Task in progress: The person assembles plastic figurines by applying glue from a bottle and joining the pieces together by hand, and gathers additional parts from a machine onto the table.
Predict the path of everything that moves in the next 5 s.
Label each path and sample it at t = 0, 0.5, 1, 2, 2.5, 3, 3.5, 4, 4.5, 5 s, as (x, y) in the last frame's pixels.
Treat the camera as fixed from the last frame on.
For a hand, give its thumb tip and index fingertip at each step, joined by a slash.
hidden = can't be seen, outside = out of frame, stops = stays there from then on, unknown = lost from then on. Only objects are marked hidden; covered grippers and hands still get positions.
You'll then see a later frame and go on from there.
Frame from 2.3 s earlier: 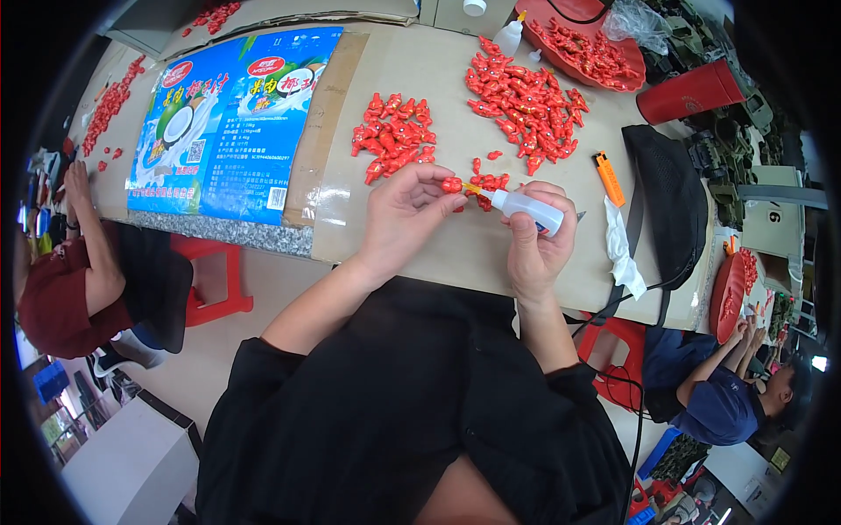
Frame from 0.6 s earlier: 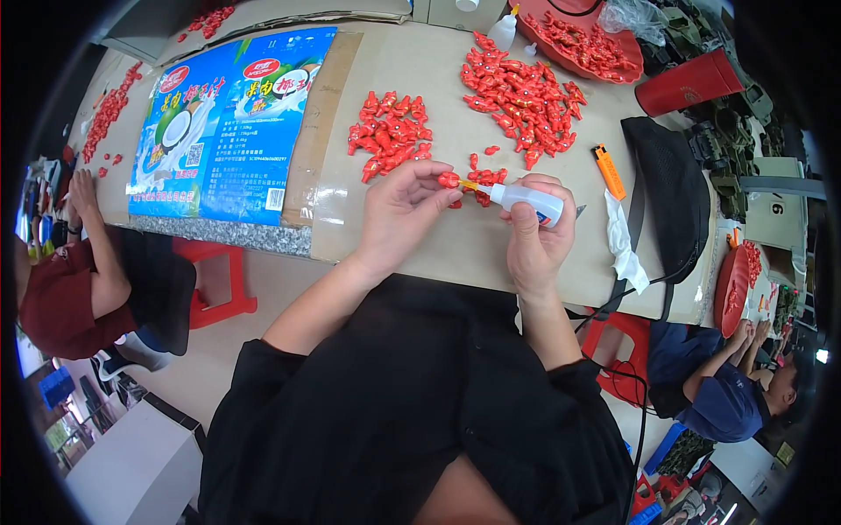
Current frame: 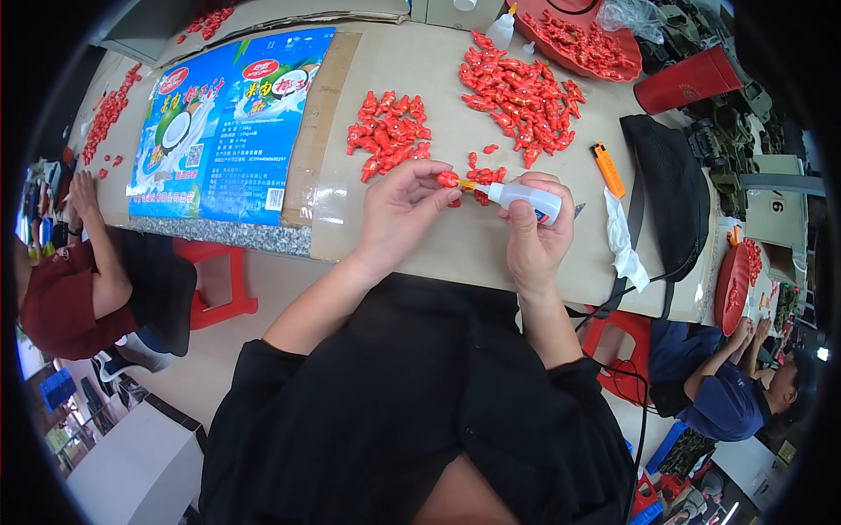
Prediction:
white glue bottle with yellow nozzle: (526, 201) (527, 201) (528, 201) (528, 202) (528, 203) (529, 204) (531, 202) (550, 193) (587, 179) (582, 181)
red plastic figurine body: (447, 179) (447, 180) (448, 179) hidden hidden (446, 180) (446, 180) (447, 178) (440, 168) (458, 201)
right hand: (514, 205)/(529, 187) (519, 206)/(529, 187) (522, 205)/(530, 187) (520, 205)/(530, 186) (520, 204)/(530, 188) (517, 206)/(530, 191) (519, 202)/(536, 189) (550, 197)/(558, 182) (584, 185)/(601, 173) (534, 185)/(539, 176)

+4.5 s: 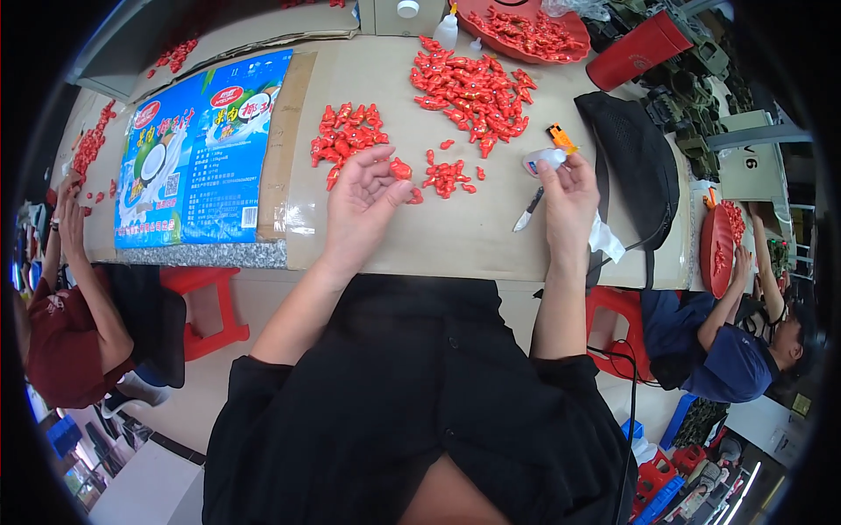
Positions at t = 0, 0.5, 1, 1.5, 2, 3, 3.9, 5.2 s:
red plastic figurine body: (399, 169) (419, 197) (431, 213) (435, 224) (433, 225) (430, 227) (429, 228) (424, 230)
small red plastic figurine part: (481, 173) (481, 173) (462, 202) (444, 213) (438, 223) (433, 224) (436, 222) (445, 220)
left hand: (408, 186)/(396, 154) (410, 210)/(420, 190) (415, 213)/(428, 207) (415, 218)/(434, 214) (416, 218)/(433, 215) (425, 234)/(436, 217) (431, 241)/(441, 217) (426, 243)/(434, 221)
right hand: (543, 167)/(560, 153) (493, 174)/(497, 165) (481, 200)/(476, 192) (466, 214)/(460, 213) (456, 226)/(455, 224) (452, 232)/(451, 227) (450, 238)/(447, 231) (445, 242)/(443, 234)

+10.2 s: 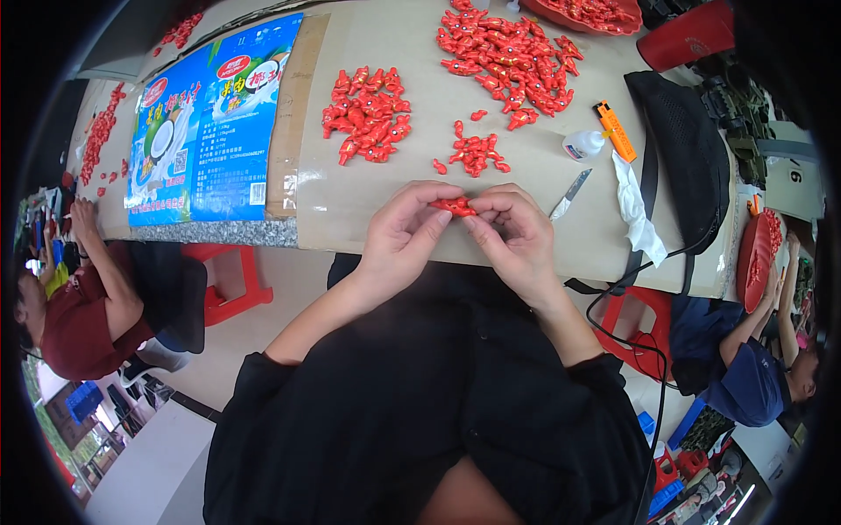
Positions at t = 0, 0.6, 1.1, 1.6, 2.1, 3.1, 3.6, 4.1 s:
right hand: (472, 221)/(477, 206) (473, 218)/(478, 205) (473, 212)/(475, 198) (477, 208)/(470, 205) (474, 209)/(468, 213) (472, 213)/(471, 216) (470, 203)/(467, 207) (470, 210)/(468, 213)

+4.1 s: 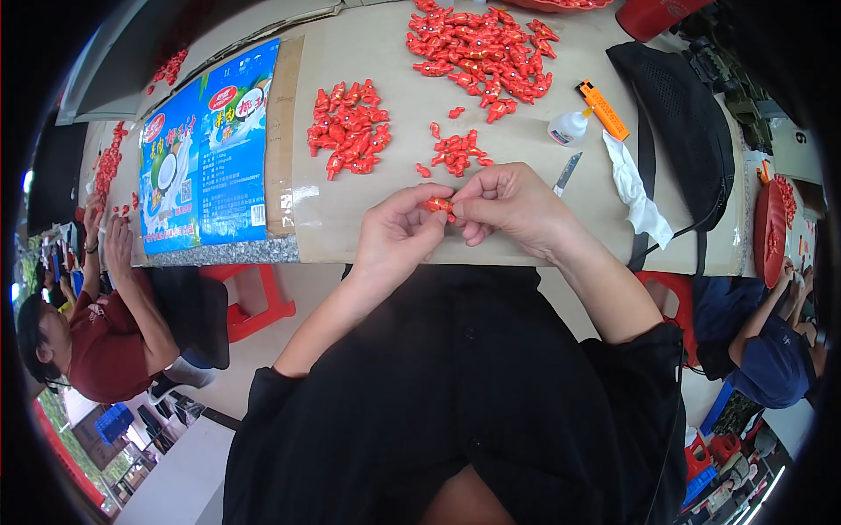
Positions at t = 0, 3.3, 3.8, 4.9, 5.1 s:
right hand: (459, 209)/(458, 212) (461, 218)/(459, 219) (458, 218)/(458, 221) (466, 227)/(466, 213) (470, 228)/(470, 214)

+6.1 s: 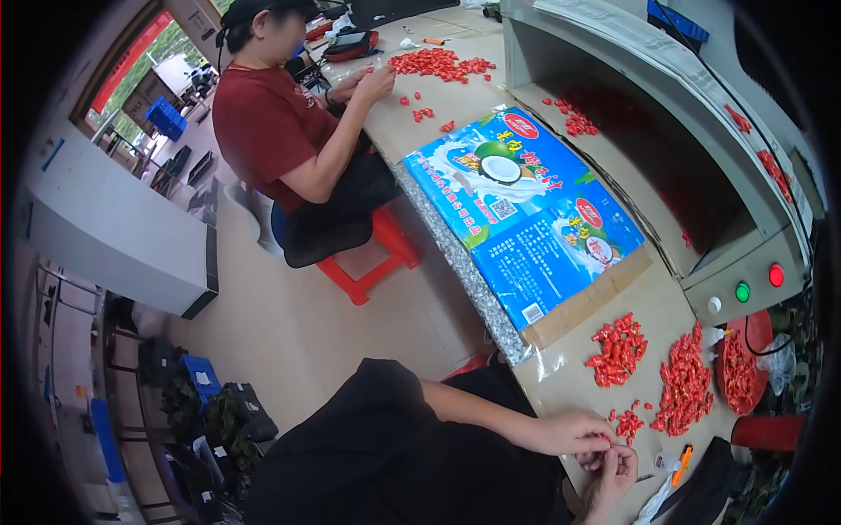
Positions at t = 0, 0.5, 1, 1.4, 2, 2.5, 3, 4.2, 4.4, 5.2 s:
red plastic figurine body: (605, 442) (610, 446) (604, 429) (600, 432) (604, 434) (606, 434) (601, 421) (598, 414) stops
small red plastic figurine part: hidden hidden (610, 438) (606, 441) hidden hidden (607, 431) (600, 426) stops
left hand: (604, 445)/(611, 446) (602, 451)/(623, 443) (596, 432)/(615, 421) (590, 434)/(608, 423) (599, 440)/(608, 435) (603, 444)/(611, 438) (597, 423)/(609, 420) (596, 415)/(606, 410) stops
right hand: (615, 452)/(614, 452) (621, 454)/(621, 449) (606, 448)/(614, 435) (607, 446)/(608, 434) (608, 447)/(610, 442) (615, 445)/(615, 442) (649, 428)/(663, 406) (607, 428)/(604, 423) stops

